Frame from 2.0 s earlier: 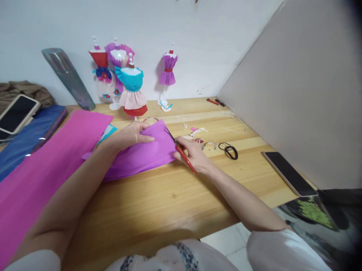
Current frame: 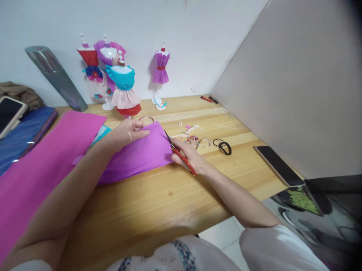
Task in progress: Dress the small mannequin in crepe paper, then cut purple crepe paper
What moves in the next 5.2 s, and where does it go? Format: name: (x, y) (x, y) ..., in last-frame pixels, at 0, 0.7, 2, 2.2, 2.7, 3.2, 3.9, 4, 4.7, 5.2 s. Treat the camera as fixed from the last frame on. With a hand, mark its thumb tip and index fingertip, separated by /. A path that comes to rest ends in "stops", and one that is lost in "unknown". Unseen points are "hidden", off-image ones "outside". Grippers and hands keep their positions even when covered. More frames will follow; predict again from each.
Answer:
purple crepe paper sheet: (139, 156) (139, 156) (139, 156) (139, 157) (139, 157) (139, 157) (141, 158) (141, 158) (141, 160) (134, 163)

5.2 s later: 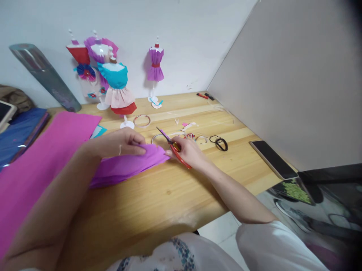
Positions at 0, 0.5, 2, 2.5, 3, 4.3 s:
purple crepe paper sheet: (130, 163) (145, 179) (135, 174) (134, 159) (122, 148) (116, 152)
scissors with red and yellow handles: (174, 148) (173, 153) (179, 162) stops
left hand: (148, 155)/(134, 156) (146, 186)/(130, 176) (147, 165)/(130, 163) (145, 137)/(138, 140) (113, 143)/(110, 141) (104, 138)/(101, 130)
right hand: (163, 153)/(169, 148) (174, 157)/(173, 149) (193, 126)/(193, 131) (154, 152)/(155, 150) (158, 134)/(162, 137) (186, 123)/(181, 122)

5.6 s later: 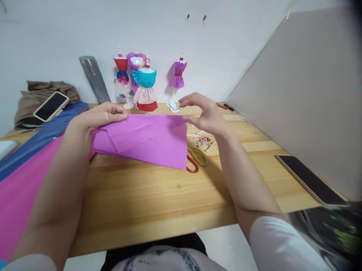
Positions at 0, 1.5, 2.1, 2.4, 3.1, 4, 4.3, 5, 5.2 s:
purple crepe paper sheet: (143, 140) hidden (137, 132) (136, 136) (137, 131) stops
scissors with red and yellow handles: (192, 156) (192, 156) (190, 153) (195, 151) (222, 123) (187, 109) (179, 111) (175, 114) (175, 114)
right hand: (180, 117)/(177, 109) (191, 119)/(195, 119) (194, 159)/(190, 152) (200, 158)/(196, 150) (219, 153)/(204, 122) (180, 125)/(177, 109) (172, 128)/(168, 112) (168, 127)/(165, 117) (168, 128)/(165, 117)

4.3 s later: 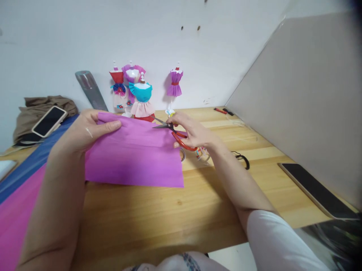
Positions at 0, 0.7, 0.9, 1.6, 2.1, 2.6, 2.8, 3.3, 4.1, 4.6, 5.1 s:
purple crepe paper sheet: (135, 152) (136, 152) (135, 152) (135, 152) (133, 159) (146, 167) stops
scissors with red and yellow handles: (176, 132) (172, 134) (172, 134) (172, 133) (206, 131) (198, 150) (182, 152) (174, 145) (142, 212) (145, 208) (145, 208)
left hand: (122, 125)/(121, 124) (124, 127)/(123, 124) (123, 126)/(122, 124) (122, 125)/(121, 124) (114, 137)/(115, 132) unknown
right hand: (170, 146)/(166, 128) (166, 143)/(163, 132) (166, 146)/(163, 133) (165, 144)/(164, 132) (201, 134)/(198, 129) (201, 153)/(195, 146) (183, 150)/(178, 146) (177, 141)/(173, 138) (145, 218)/(144, 210) (154, 142)/(149, 137) (169, 125)/(166, 131)

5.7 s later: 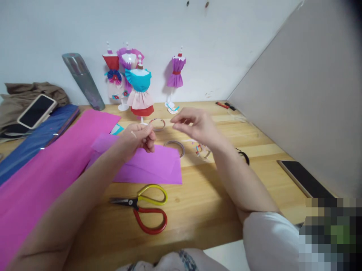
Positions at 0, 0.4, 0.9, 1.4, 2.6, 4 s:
purple crepe paper sheet: (144, 163) (144, 163) (144, 163) (141, 162) (136, 157) (133, 147)
left hand: (160, 126)/(153, 138) (158, 121)/(153, 136) (159, 134)/(163, 131) (134, 149)/(139, 141) unknown
right hand: (174, 126)/(172, 126) (157, 133)/(155, 136) (202, 98)/(208, 113) unknown

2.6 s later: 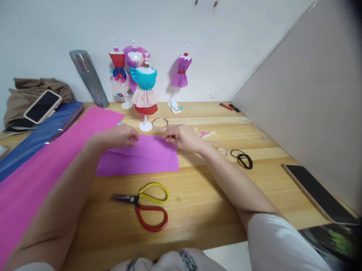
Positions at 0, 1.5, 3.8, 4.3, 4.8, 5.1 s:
purple crepe paper sheet: (139, 155) (136, 144) (136, 146) (135, 145) stops
right hand: (168, 138)/(162, 140) (175, 119)/(174, 121) (174, 125)/(172, 123) (173, 121)/(174, 119) (175, 116)/(175, 114) (177, 111)/(180, 118)

